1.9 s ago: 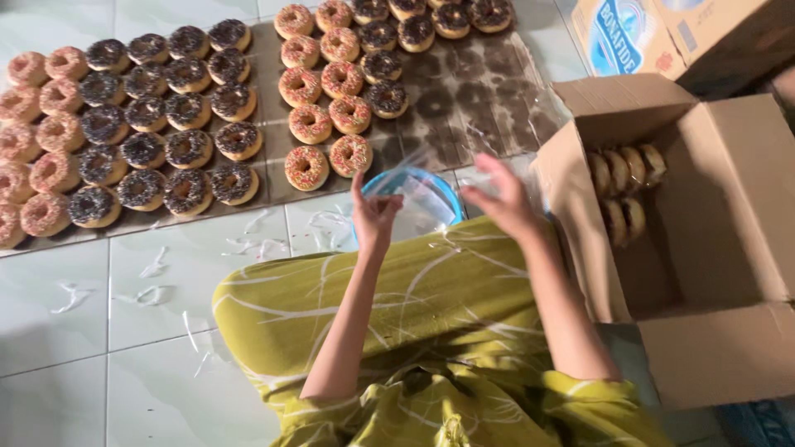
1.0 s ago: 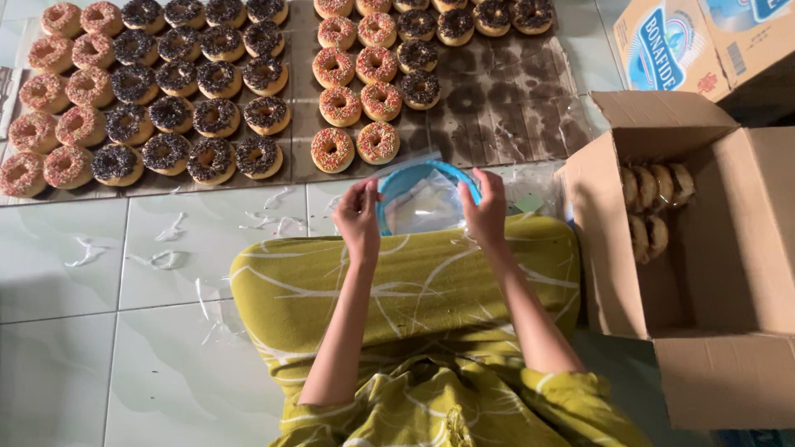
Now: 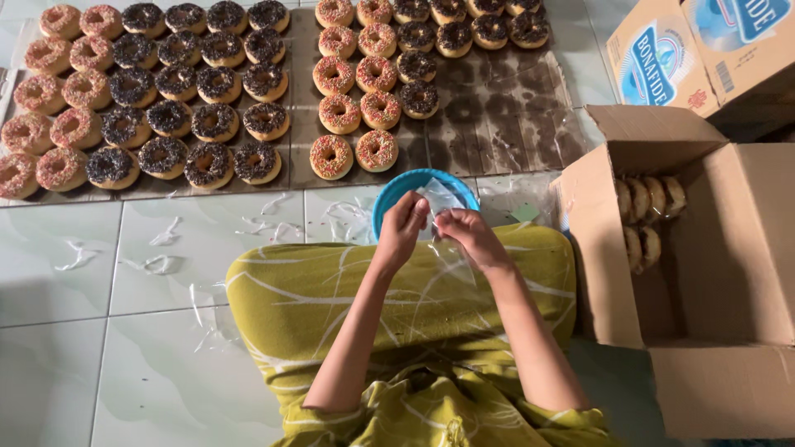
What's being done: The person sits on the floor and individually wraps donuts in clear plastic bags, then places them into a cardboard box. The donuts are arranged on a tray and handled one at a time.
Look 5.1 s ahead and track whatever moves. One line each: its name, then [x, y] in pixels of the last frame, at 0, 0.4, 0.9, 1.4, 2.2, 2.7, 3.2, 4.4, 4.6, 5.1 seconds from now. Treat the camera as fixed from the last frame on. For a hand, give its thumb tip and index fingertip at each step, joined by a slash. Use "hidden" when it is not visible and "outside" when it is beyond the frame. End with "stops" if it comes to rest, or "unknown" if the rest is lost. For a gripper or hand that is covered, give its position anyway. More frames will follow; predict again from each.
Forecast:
chocolate sprinkle donut: [419, 99] [419, 99] [419, 99] [419, 99] [419, 99] [432, 111] [416, 188] [399, 183] [408, 188] [419, 172]
clear plastic bag: [445, 246] [423, 247] [408, 248] [432, 212] [349, 156] [350, 156] [389, 179] [407, 190] [414, 197] [417, 178]
left hand: [425, 198]/[426, 209] [429, 209]/[441, 213] [408, 213]/[433, 204] [396, 178]/[409, 166] [305, 135]/[332, 139] [302, 134]/[337, 137] [335, 159]/[357, 154] [401, 194]/[398, 177] [415, 201]/[409, 181] [380, 177]/[403, 169]
right hand: [441, 219]/[442, 230] [455, 232]/[436, 253] [425, 229]/[386, 225] [389, 222]/[404, 176] [406, 110]/[438, 69] [441, 106]/[445, 105] [415, 198]/[445, 155] [463, 202]/[450, 205] [453, 205]/[446, 207] [432, 208]/[433, 206]

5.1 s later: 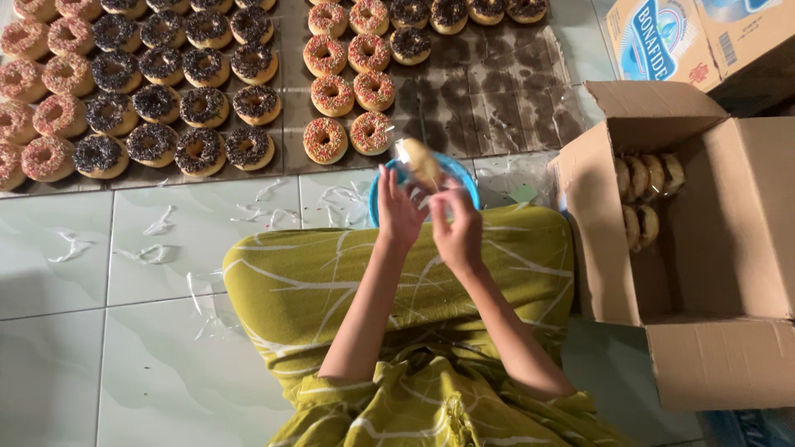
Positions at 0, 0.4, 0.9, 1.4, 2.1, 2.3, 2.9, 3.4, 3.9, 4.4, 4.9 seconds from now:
chocolate sprinkle donut: [420, 163] [402, 174] [404, 181] [399, 175] [439, 211] [445, 213] [433, 206] [427, 199] [444, 200] [425, 180] [690, 170]
clear plastic bag: [419, 169] [400, 186] [402, 192] [398, 187] [436, 196] [444, 201] [434, 198] [429, 194] [444, 195] [430, 173] [700, 161]
left hand: [382, 168]/[404, 159] [357, 164]/[411, 152] [367, 163]/[419, 158] [357, 161]/[413, 153] [407, 181]/[418, 185] [417, 185]/[426, 186] [393, 171]/[392, 178] [392, 169]/[386, 174] [384, 156]/[386, 169] [399, 168]/[408, 160] [385, 193]/[364, 189]
right hand: [434, 198]/[435, 196] [408, 238]/[408, 218] [393, 263]/[398, 267] [432, 207]/[441, 204] [466, 179]/[470, 183] [473, 181]/[467, 187] [469, 191]/[469, 186] [467, 190]/[459, 183] [488, 159]/[479, 167] [494, 174]/[479, 188] [652, 179]/[674, 176]

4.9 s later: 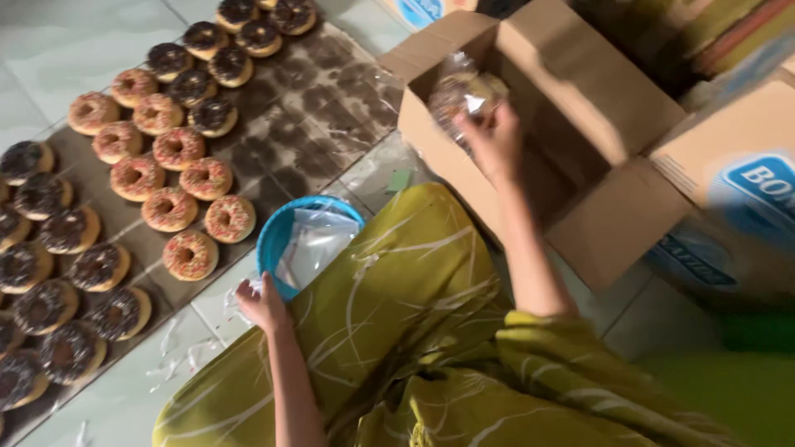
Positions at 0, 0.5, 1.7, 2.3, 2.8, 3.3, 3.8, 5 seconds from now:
chocolate sprinkle donut: [470, 104] [508, 130] [524, 129] stops
clear plastic bag: [466, 97] [508, 130] [524, 129] stops
clear plastic bag: hidden hidden [312, 223] [296, 245] [320, 299] [322, 298] [292, 301] [167, 237]
left hand: [269, 268]/[248, 276] [278, 285]/[271, 284] [312, 250]/[299, 230] [298, 262]/[275, 245] [284, 261]/[281, 268] [328, 276]/[321, 262] [285, 275]/[308, 245] [117, 255]/[128, 243]
right hand: [456, 121]/[471, 106] [513, 117]/[515, 121] [343, 202]/[348, 198] [303, 232]/[296, 205] [303, 276]/[302, 276] [315, 253]/[289, 304] [282, 283]/[237, 298] [213, 150]/[213, 119]

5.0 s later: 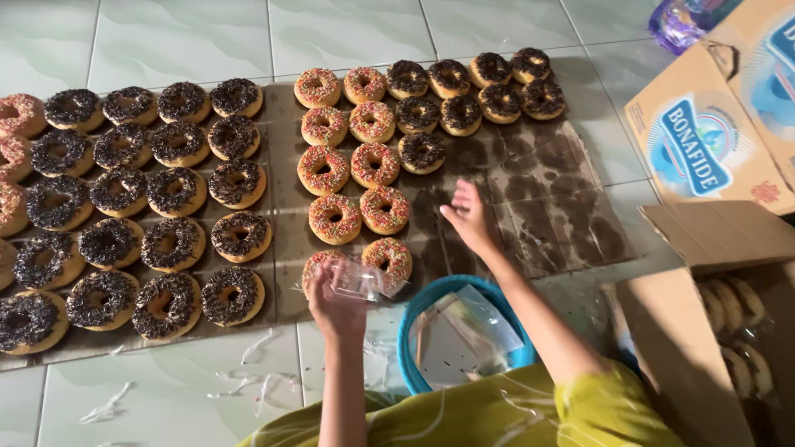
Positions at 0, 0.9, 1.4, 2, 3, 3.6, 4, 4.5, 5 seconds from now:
chocolate sprinkle donut: [421, 151] [476, 257] [483, 343] [452, 380] [441, 333] [478, 331] [445, 344] [457, 357] [428, 362]
clear plastic bag: [365, 282] [387, 268] [462, 379] [475, 436] [498, 421] [502, 392] outside outside [455, 446]
left hand: [318, 275]/[326, 263] [335, 269]/[346, 251] [417, 384]/[381, 332] [431, 423]/[416, 371] [482, 420]/[467, 388] [483, 419]/[442, 385] [417, 423]/[472, 379] [440, 426]/[478, 382] [402, 435]/[454, 390]
right hand: [438, 211]/[456, 183] [494, 288]/[513, 238] [505, 434]/[569, 370] outside outside/[564, 436] outside/[549, 446] outside outside outside

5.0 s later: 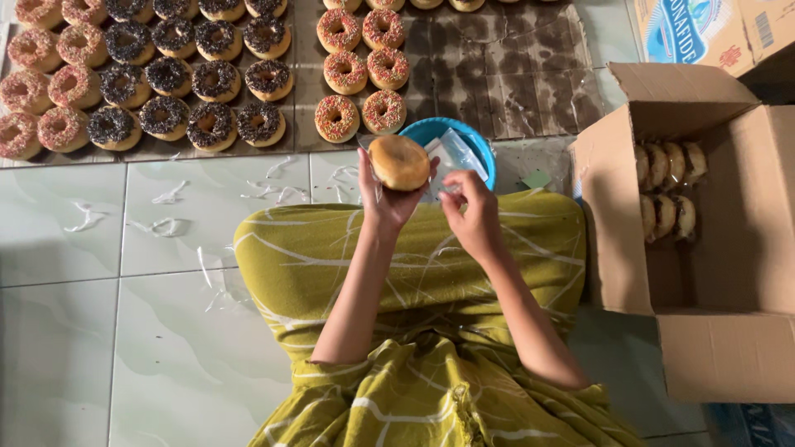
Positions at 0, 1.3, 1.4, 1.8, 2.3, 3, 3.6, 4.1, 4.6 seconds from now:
chocolate sprinkle donut: [399, 163] [444, 181] [444, 178] [465, 192] [436, 168] [756, 189] [690, 211] [684, 218] [669, 215]
clear plastic bag: [397, 175] [444, 177] [444, 174] [462, 188] [439, 163] [760, 179] [692, 209] [684, 218] [669, 215]
left hand: [358, 152]/[402, 141] [407, 148]/[405, 144] [408, 152]/[404, 142] [407, 158]/[417, 157] [389, 145]/[411, 134] [423, 173]/[427, 171] [432, 176]/[433, 176] [560, 167]/[564, 160] [658, 193]/[665, 186]
right hand: [440, 194]/[448, 187] [483, 169]/[476, 160] [484, 169]/[476, 159] [498, 150]/[493, 154] [526, 169]/[504, 175] [733, 188]/[760, 189] [719, 205]/[723, 191] [727, 213]/[730, 212] [679, 235]/[679, 220]

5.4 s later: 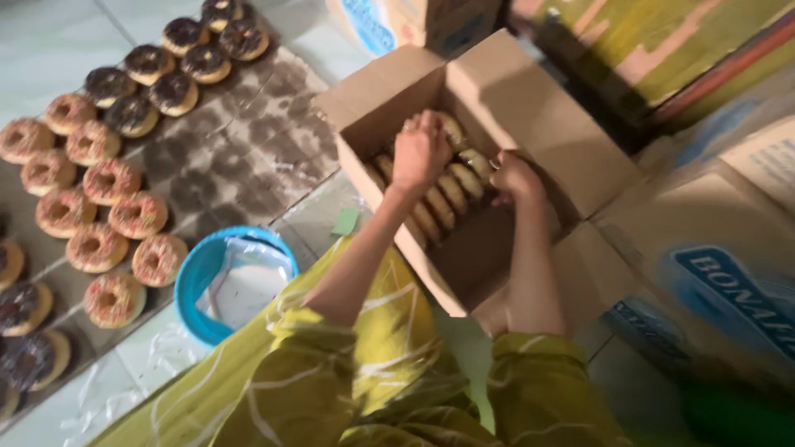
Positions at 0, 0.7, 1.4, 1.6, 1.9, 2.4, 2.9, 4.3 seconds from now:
clear plastic bag: hidden [254, 271] [244, 278] [228, 294] [203, 333] [226, 387] [242, 369] [130, 396]
left hand: [430, 132]/[430, 126] [270, 294]/[241, 287] [240, 296]/[229, 284] [227, 304]/[209, 296] [188, 333]/[159, 324] [176, 365]/[121, 355] [209, 345]/[212, 353] [122, 383]/[138, 349]
right hand: [490, 175]/[487, 172] [290, 227]/[303, 203] [309, 251]/[311, 238] [282, 278]/[278, 240] [214, 326]/[199, 303] [217, 341]/[202, 337] [232, 347]/[237, 352] [137, 409]/[112, 385]

